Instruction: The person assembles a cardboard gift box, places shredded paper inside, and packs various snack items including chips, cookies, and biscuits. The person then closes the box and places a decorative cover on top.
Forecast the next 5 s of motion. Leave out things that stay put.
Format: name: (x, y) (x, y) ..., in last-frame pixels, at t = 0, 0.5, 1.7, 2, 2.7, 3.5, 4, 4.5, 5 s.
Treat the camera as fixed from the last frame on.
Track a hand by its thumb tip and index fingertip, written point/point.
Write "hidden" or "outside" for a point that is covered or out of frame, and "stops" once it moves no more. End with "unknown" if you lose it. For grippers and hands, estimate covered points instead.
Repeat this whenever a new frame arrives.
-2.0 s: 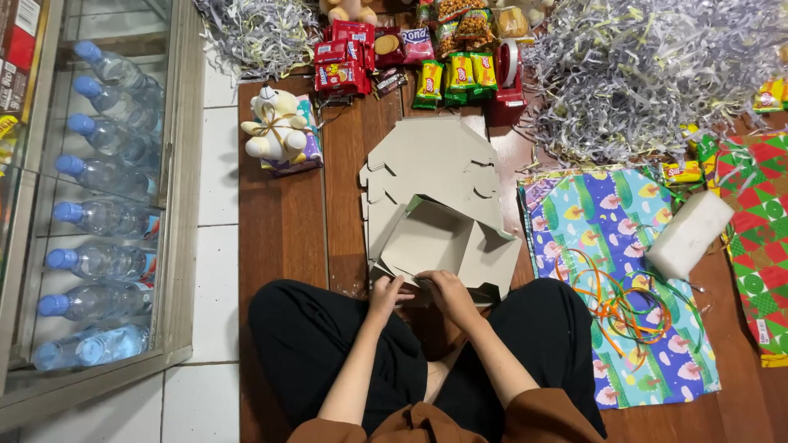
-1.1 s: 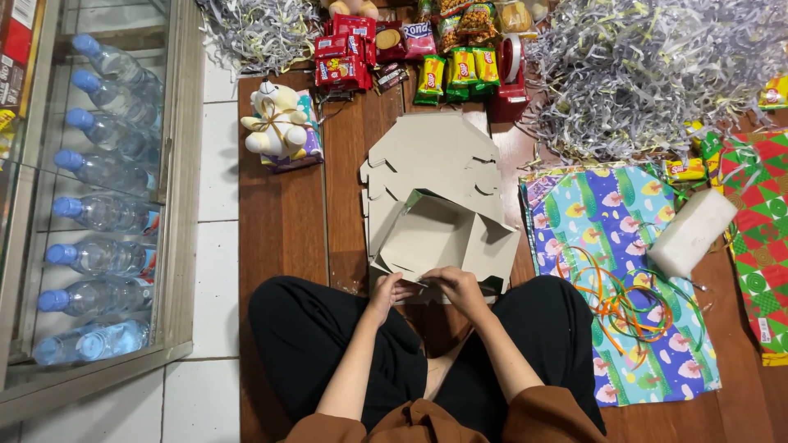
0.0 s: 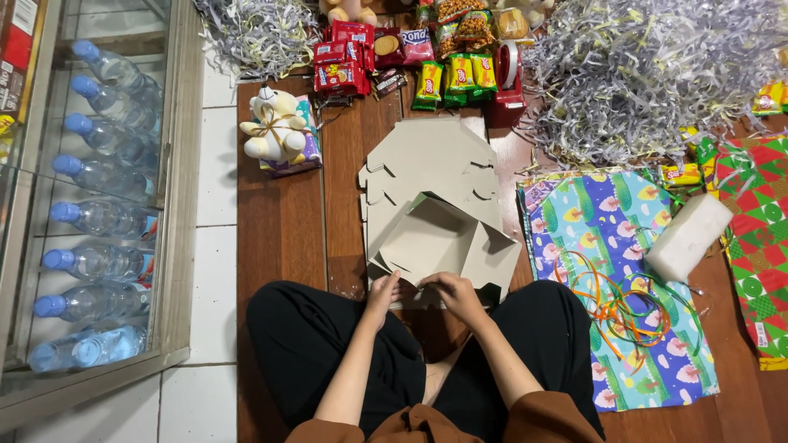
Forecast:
small cardboard gift box: (441, 247) (441, 249) (429, 238) (428, 238) (432, 238) (444, 208) (445, 213) (450, 218) (448, 221)
left hand: (400, 270)/(402, 282) (402, 280)/(403, 285) (412, 280)/(403, 292) (402, 275)/(396, 287) (401, 276)/(396, 287) (413, 252)/(410, 251) (414, 256)/(410, 255) (419, 258)/(415, 257) (424, 264)/(419, 264)
right hand: (430, 285)/(422, 283) (420, 293)/(417, 289) (422, 281)/(418, 278) (422, 280)/(421, 277) (423, 282)/(419, 280) (429, 257)/(432, 247) (438, 251)/(432, 245) (433, 257)/(428, 253) (431, 256)/(424, 256)

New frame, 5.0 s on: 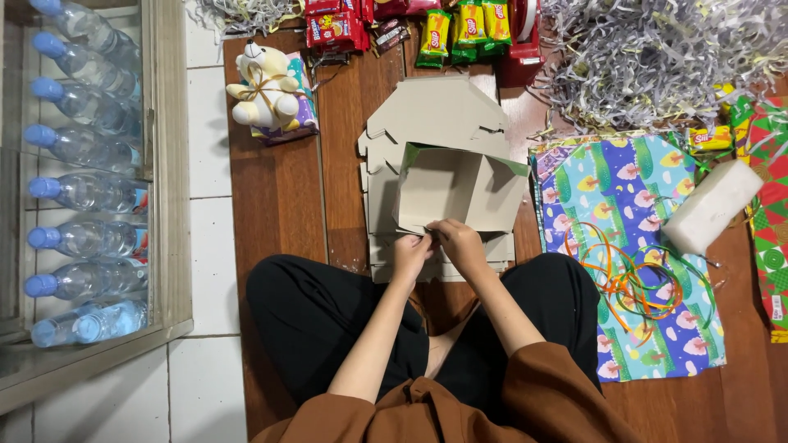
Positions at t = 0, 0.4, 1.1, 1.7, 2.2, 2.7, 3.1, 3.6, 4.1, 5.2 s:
small cardboard gift box: (456, 192) (443, 196) (444, 203) (436, 206) (431, 222) (447, 221) stops
left hand: (430, 236)/(425, 236) (420, 242)/(425, 246) (396, 243)/(379, 235) (365, 225)/(360, 212) (394, 239)/(385, 223) (411, 239)/(403, 225) (412, 241)/(405, 226) (415, 241)/(407, 225) (412, 240)/(406, 224) (434, 200)/(431, 178)
right hand: (438, 230)/(430, 230) (447, 252)/(427, 216) (446, 241)/(438, 245) (474, 238)/(464, 239) (477, 227)/(481, 215) (492, 214)/(485, 213) (489, 211)/(488, 212) (490, 218)/(487, 214) (487, 222)/(483, 215) (469, 219)/(454, 190)

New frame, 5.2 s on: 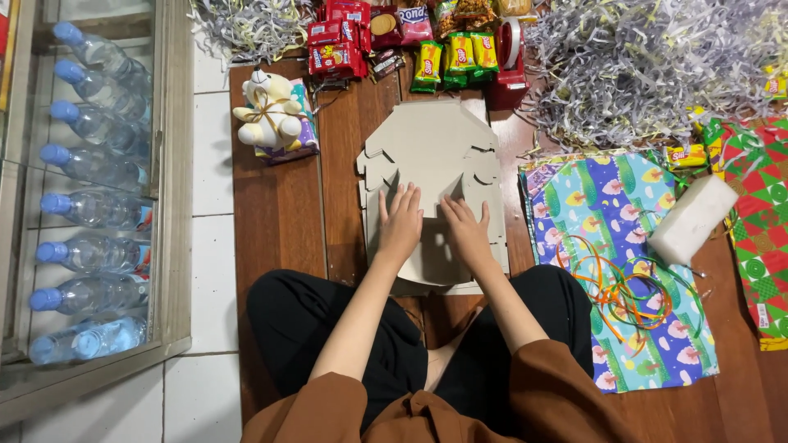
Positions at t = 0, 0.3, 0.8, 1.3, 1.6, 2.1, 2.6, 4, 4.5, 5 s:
small cardboard gift box: (435, 231) (432, 230) (437, 230) (438, 230) (440, 233) (439, 228) (437, 227) (433, 188) stops
left hand: (422, 211)/(419, 190) (405, 209)/(387, 197) (411, 201)/(390, 194) (417, 195)/(404, 189) (410, 197)/(408, 197) (413, 174)/(407, 181) (397, 185)/(383, 181) (438, 272)/(388, 247) (434, 277)/(387, 245) (444, 268)/(390, 244)
right hand: (457, 229)/(442, 202) (458, 226)/(476, 197) (444, 216)/(474, 194) (464, 198)/(467, 192) (463, 204)/(467, 200) (467, 185)/(470, 183) (467, 179)/(480, 178) (488, 226)/(485, 215) (572, 148)/(578, 135) (557, 100)/(593, 64)

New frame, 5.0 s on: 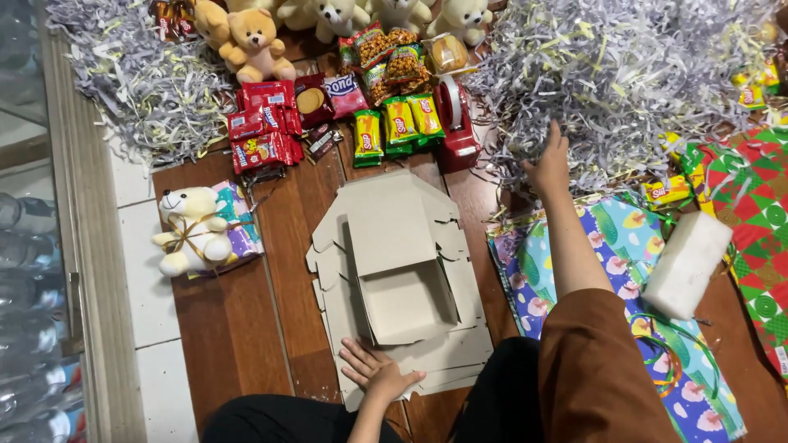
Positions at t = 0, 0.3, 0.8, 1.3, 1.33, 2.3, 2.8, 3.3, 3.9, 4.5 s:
bunch of shredded paper: hidden (548, 147) (583, 108) (587, 202) (581, 214) (490, 257) (377, 276) (304, 306) (379, 343) (408, 309)
left hand: (427, 374)/(364, 349) (427, 374)/(363, 348) (430, 376)/(368, 349) (473, 350)/(460, 329) (477, 334)/(471, 318) (484, 279)/(474, 272) (369, 313)/(376, 305) (287, 347)/(293, 345) (376, 378)/(367, 354) (430, 331)/(430, 283)
right hand: (521, 162)/(554, 121) (539, 153)/(555, 138) (619, 68)/(628, 69) (623, 215)/(629, 215) (608, 234)/(612, 233) (531, 163)/(506, 178) (591, 131)/(583, 132) (563, 230)/(575, 226) (484, 335)/(482, 323) (486, 328)/(484, 317)

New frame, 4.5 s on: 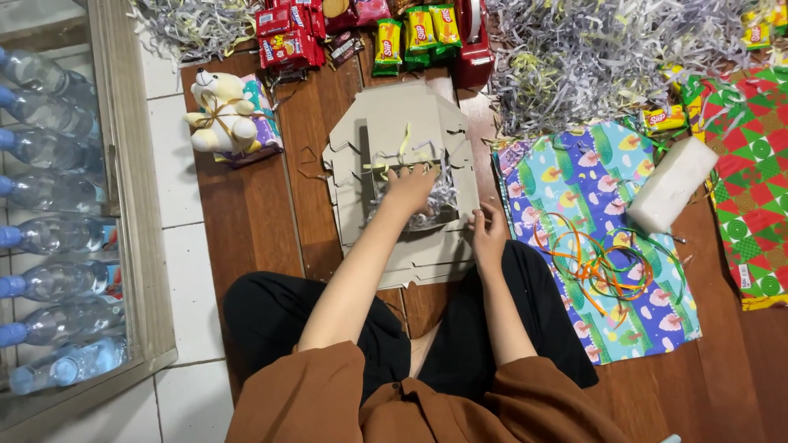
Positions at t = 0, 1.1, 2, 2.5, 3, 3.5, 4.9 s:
left hand: (431, 214)/(435, 173) (395, 270)/(356, 249) (402, 269)/(357, 251) (404, 270)/(358, 251) (385, 273)/(355, 245) (407, 269)/(358, 248) (405, 270)/(357, 248)
right hand: (482, 210)/(481, 204) (392, 225)/(384, 201) (402, 216)/(389, 190) (414, 169)/(409, 163) (383, 221)/(389, 195) (391, 227)/(397, 197) (396, 220)/(422, 190)

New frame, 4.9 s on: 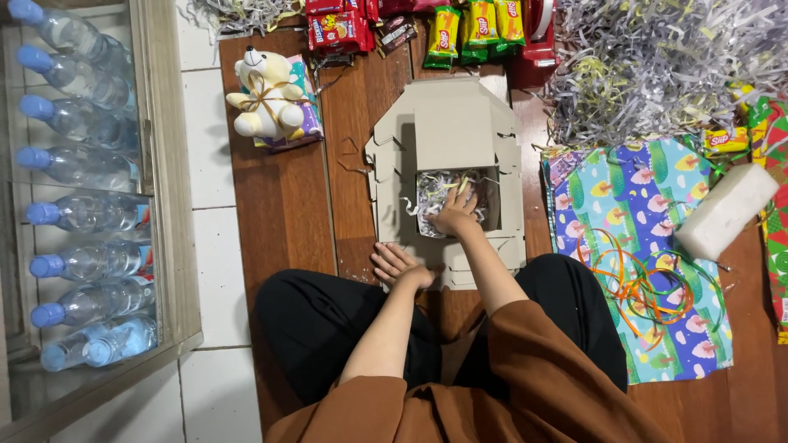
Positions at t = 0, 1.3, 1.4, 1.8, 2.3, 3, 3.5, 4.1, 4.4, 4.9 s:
left hand: (435, 271)/(388, 245) (441, 261)/(385, 241) (441, 262)/(386, 241) (426, 268)/(389, 245) (425, 272)/(387, 245) (431, 274)/(388, 247) (426, 270)/(387, 242) (429, 271)/(389, 243) (445, 264)/(390, 245) (405, 245)/(372, 224)
right hand: (427, 217)/(455, 189) (439, 204)/(438, 203) (437, 218)/(437, 215) (442, 225)/(433, 208) (436, 219)/(434, 211) (428, 196)/(466, 180) (426, 207)/(458, 188) (485, 206)/(488, 191) (512, 229)/(510, 217) (492, 218)/(500, 206)

